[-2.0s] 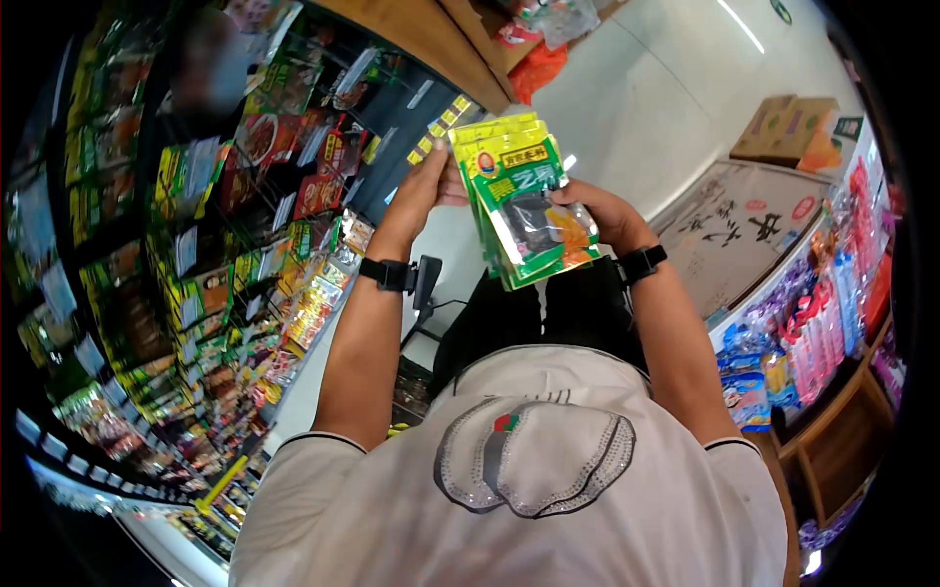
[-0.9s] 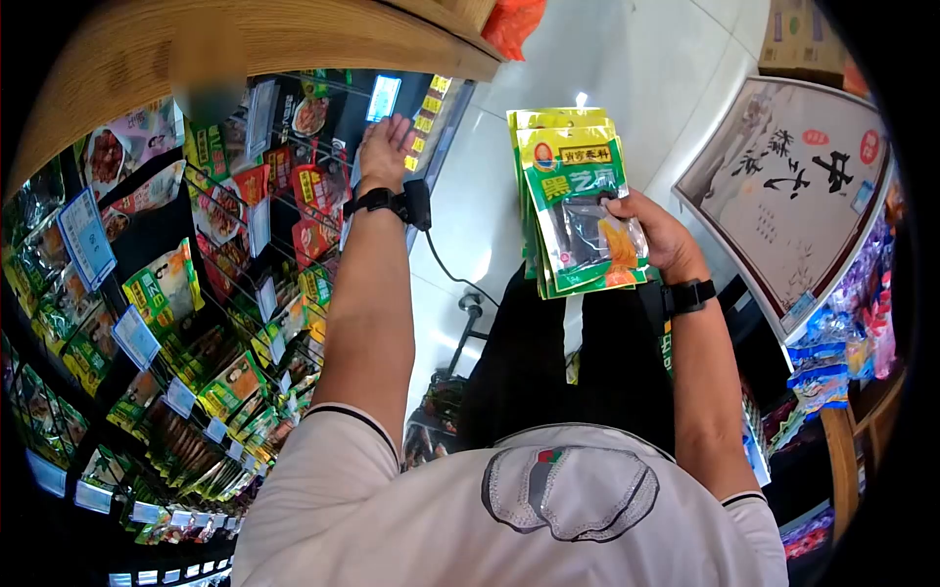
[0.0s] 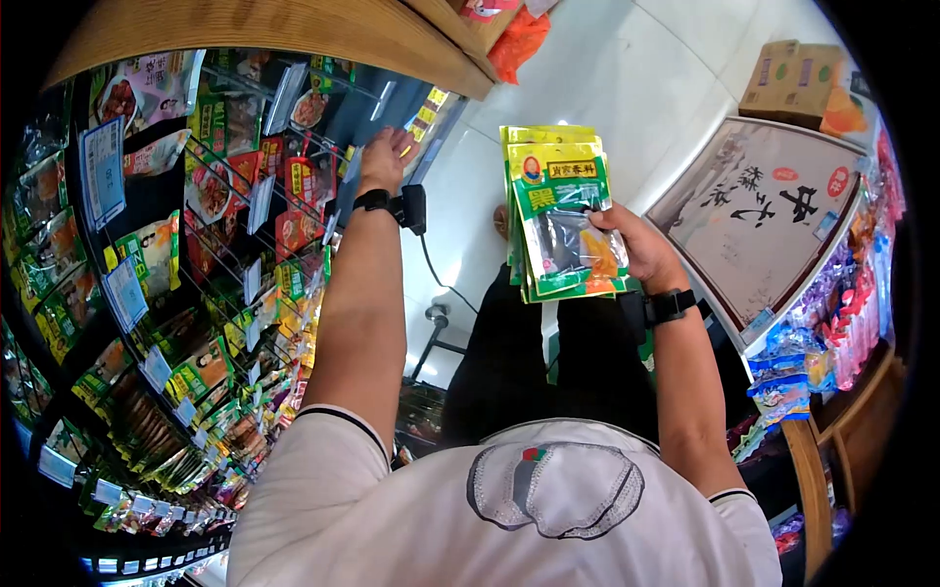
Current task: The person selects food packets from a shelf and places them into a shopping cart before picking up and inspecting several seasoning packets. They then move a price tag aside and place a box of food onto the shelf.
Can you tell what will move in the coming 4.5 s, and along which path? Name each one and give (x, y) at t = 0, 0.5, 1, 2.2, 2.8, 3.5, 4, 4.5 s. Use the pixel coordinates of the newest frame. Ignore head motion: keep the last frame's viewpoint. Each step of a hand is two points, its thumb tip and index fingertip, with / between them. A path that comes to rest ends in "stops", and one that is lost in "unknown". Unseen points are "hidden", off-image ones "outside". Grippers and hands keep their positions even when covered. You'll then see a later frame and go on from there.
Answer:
stack of green black-sesame packets: (564, 214) (528, 218) (392, 314) (345, 497) (331, 489) (332, 490) (340, 498) (343, 500)
blue and white price tag: (382, 150) (381, 210) stops
left hand: (389, 127)/(394, 128) (430, 266)/(421, 220) (408, 382)/(344, 335) (370, 515)/(349, 510) (353, 509)/(336, 503) (355, 514)/(337, 511) (366, 523)/(348, 514) (375, 523)/(356, 513)
right hand: (596, 214)/(572, 207) (570, 214)/(539, 205) (411, 299)/(397, 271) (322, 487)/(337, 481) (303, 478)/(321, 469) (307, 471)/(322, 463) (312, 480)/(325, 471) unknown

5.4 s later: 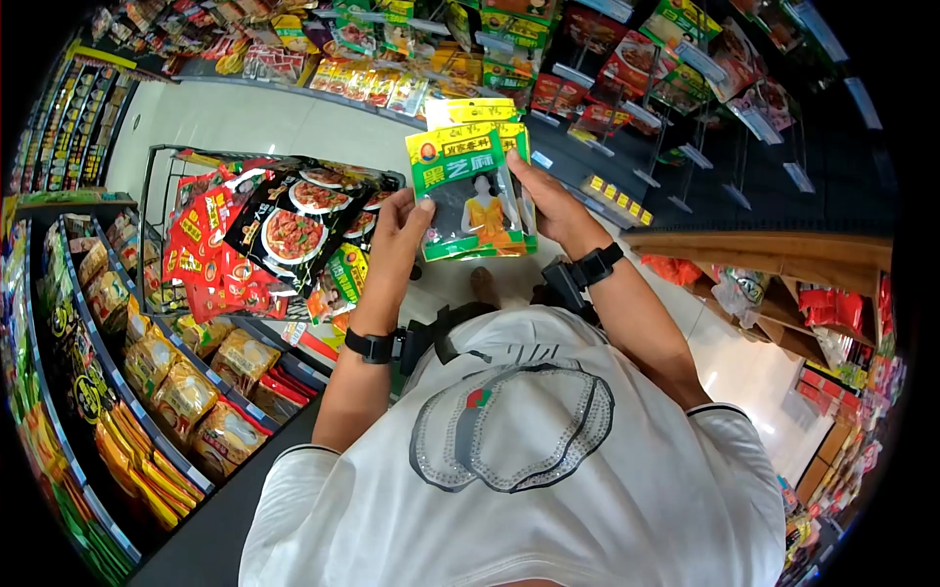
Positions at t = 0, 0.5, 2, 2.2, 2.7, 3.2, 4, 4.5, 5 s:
stack of green black-sesame packets: (472, 183) (454, 214) (593, 236) (641, 254) (669, 305) (642, 311) (632, 324) (627, 319) (629, 295)
left hand: (426, 203)/(418, 189) (434, 218)/(442, 204) (588, 226)/(580, 224) (596, 227)/(584, 233) (525, 329)/(518, 331) (524, 337)/(519, 331) (566, 378)/(563, 377) (542, 389)/(535, 393) (551, 325)/(542, 333)
right hand: (512, 151)/(487, 162) (477, 167)/(455, 188) (612, 227)/(597, 227) (661, 249)/(650, 251) (683, 310)/(672, 302) (654, 321)/(644, 313) (644, 333)/(633, 328) (639, 328)/(627, 322) (638, 302)/(631, 296)

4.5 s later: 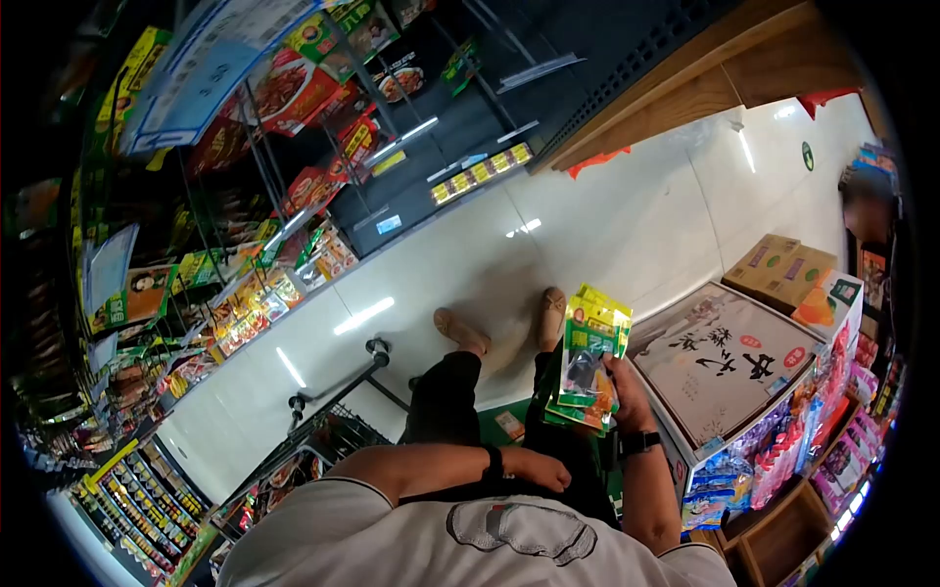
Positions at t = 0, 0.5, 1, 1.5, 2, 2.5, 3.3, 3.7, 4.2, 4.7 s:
stack of green black-sesame packets: (589, 357) (566, 330) (529, 323) (512, 314) (500, 301) (476, 279) (422, 250) (399, 241) (386, 243) (424, 257)
left hand: (558, 494)/(559, 492) (536, 395)/(538, 401) (511, 307)/(527, 308) (500, 303)/(509, 303) (488, 290)/(492, 286) (463, 272)/(467, 268) (410, 245)/(416, 240) (388, 236)/(395, 229) (374, 237)/(374, 232) (412, 251)/(415, 243)
right hand: (609, 355)/(593, 355) (583, 328)/(571, 323) (545, 320)/(540, 311) (585, 371)/(586, 366) (576, 404)/(571, 398) (597, 297)/(595, 298) (559, 154)/(574, 154) (564, 150)/(573, 152) (502, 188)/(504, 191) (425, 244)/(419, 244)

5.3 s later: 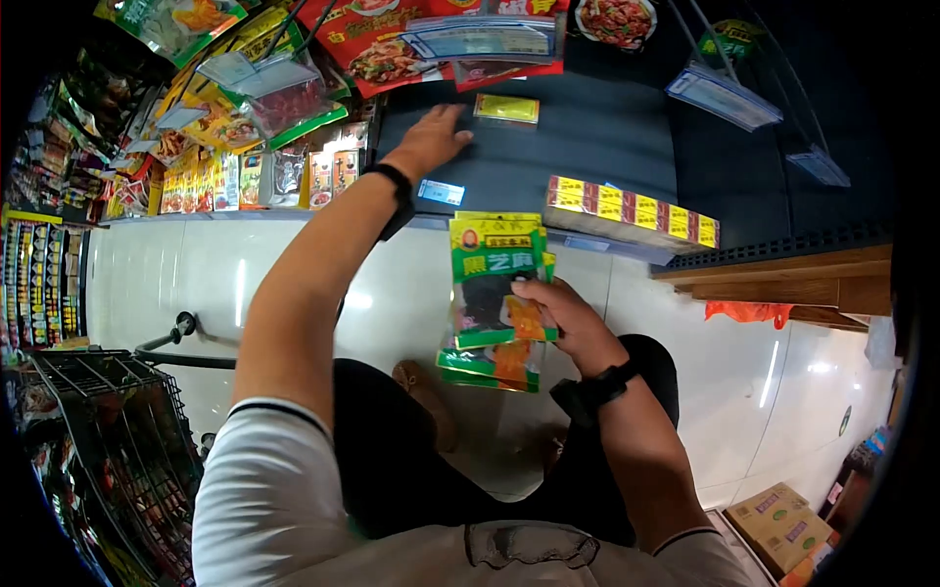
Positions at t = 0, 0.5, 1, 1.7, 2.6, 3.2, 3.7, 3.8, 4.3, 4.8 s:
stack of green black-sesame packets: (498, 299) (506, 298) (473, 307) (476, 303) (482, 302) (488, 302) (484, 304) stops
small seasoning box: (507, 110) (511, 118) (441, 158) (405, 169) (400, 139) (403, 145) (400, 153) stops
left hand: (469, 135)/(460, 108) (497, 130)/(493, 106) (403, 145)/(429, 165) (388, 133)/(373, 140) (410, 166)/(386, 145) (414, 175)/(389, 158) (365, 163)/(345, 154) (344, 170)/(322, 166) (352, 208)/(322, 199) (352, 205)/(323, 194)
right hand: (520, 284)/(506, 280) (526, 288)/(517, 285) (492, 290)/(482, 287) (491, 289)/(484, 286) (498, 291)/(493, 287) (504, 290)/(498, 287) (502, 290)/(493, 287) stops

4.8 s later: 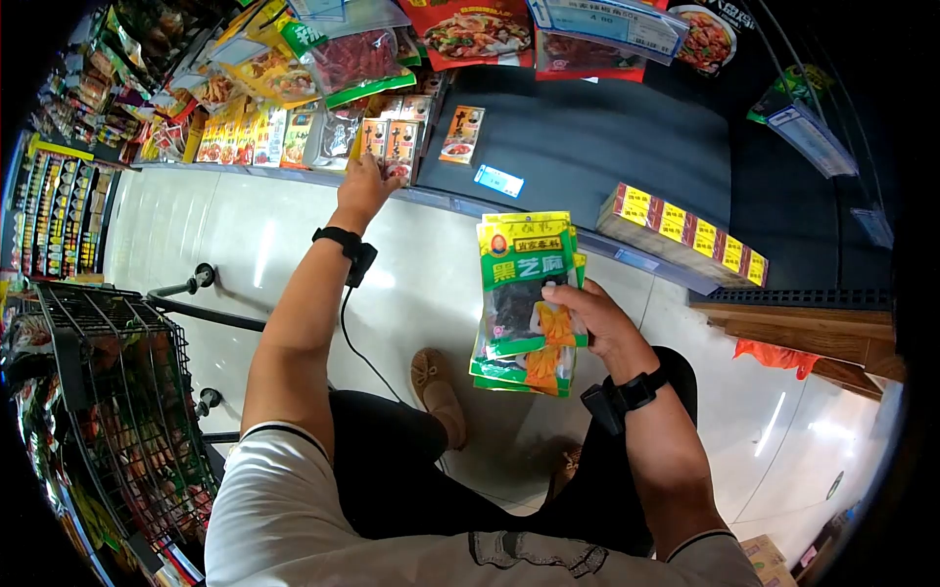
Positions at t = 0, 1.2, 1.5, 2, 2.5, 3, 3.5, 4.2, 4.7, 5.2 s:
stack of green black-sesame packets: (527, 301) (548, 300) (557, 300) (551, 302) (554, 308) (554, 327) (547, 329) (547, 325) stops
small seasoning box: (461, 134) (472, 122) (467, 101) (462, 102) (450, 109) stops
yellow and brown multipack of seasoning boxes: (683, 238) (683, 238) (683, 238) (683, 238) (683, 238) (698, 243) (610, 194) (589, 182) (562, 173) (556, 173)
left hand: (402, 178)/(373, 162) (477, 147)/(453, 118) (476, 125)/(454, 103) (482, 133)/(477, 114) (556, 138)/(548, 108) (650, 235)/(667, 199) (578, 165)/(566, 144) (571, 212)/(577, 147) (544, 205)/(573, 142) (530, 201)/(574, 148)
right hand: (548, 290)/(538, 285) (570, 295)/(561, 287) (577, 296)/(569, 286) (571, 298)/(562, 288) (572, 302)/(563, 296) (564, 313)/(558, 309) (560, 321)/(547, 312) stops

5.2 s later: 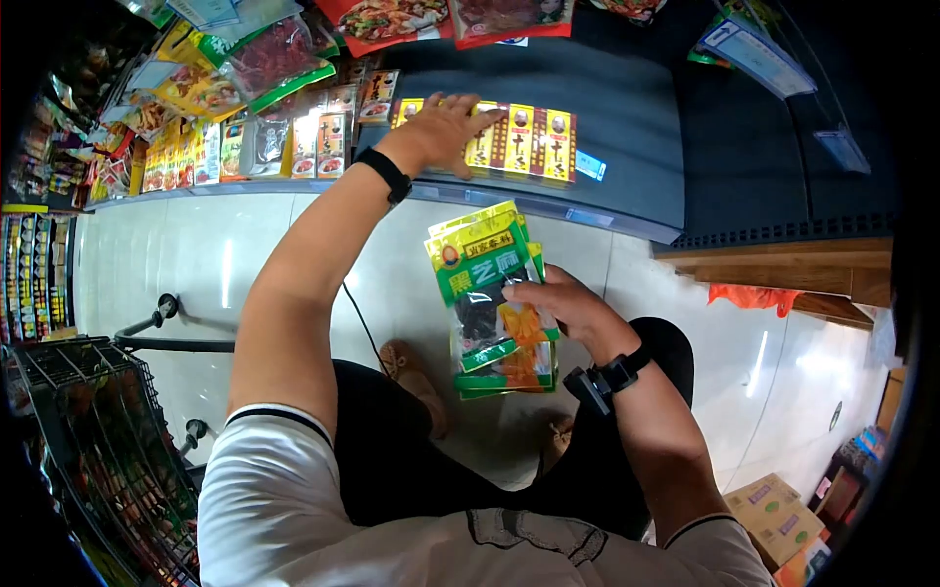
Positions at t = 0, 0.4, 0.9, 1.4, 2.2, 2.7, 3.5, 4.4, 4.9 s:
stack of green black-sesame packets: (492, 299) (501, 296) (503, 301) (557, 254) (575, 213) (550, 158) (639, 181) (703, 210) (703, 210)
yellow and brown multipack of seasoning boxes: (485, 139) (481, 149) (466, 161) (469, 149) stops
green black-sesame packet: hidden hidden hidden hidden hidden hidden hidden (677, 226) (702, 195)
left hand: (466, 174)/(505, 112) (453, 186)/(497, 124) (479, 184)/(504, 131) (487, 143)/(488, 105) (527, 201)/(496, 172) (483, 150)/(453, 136) (543, 171)/(513, 150) (663, 190)/(614, 165) (669, 163)/(663, 164)
right hand: (508, 291)/(497, 282) (512, 289)/(500, 278) (522, 282)/(514, 273) (571, 236)/(560, 225) (572, 188)/(564, 169) (564, 139)/(558, 139) (639, 187)/(657, 193) (710, 216)/(706, 219) (748, 234)/(742, 226)

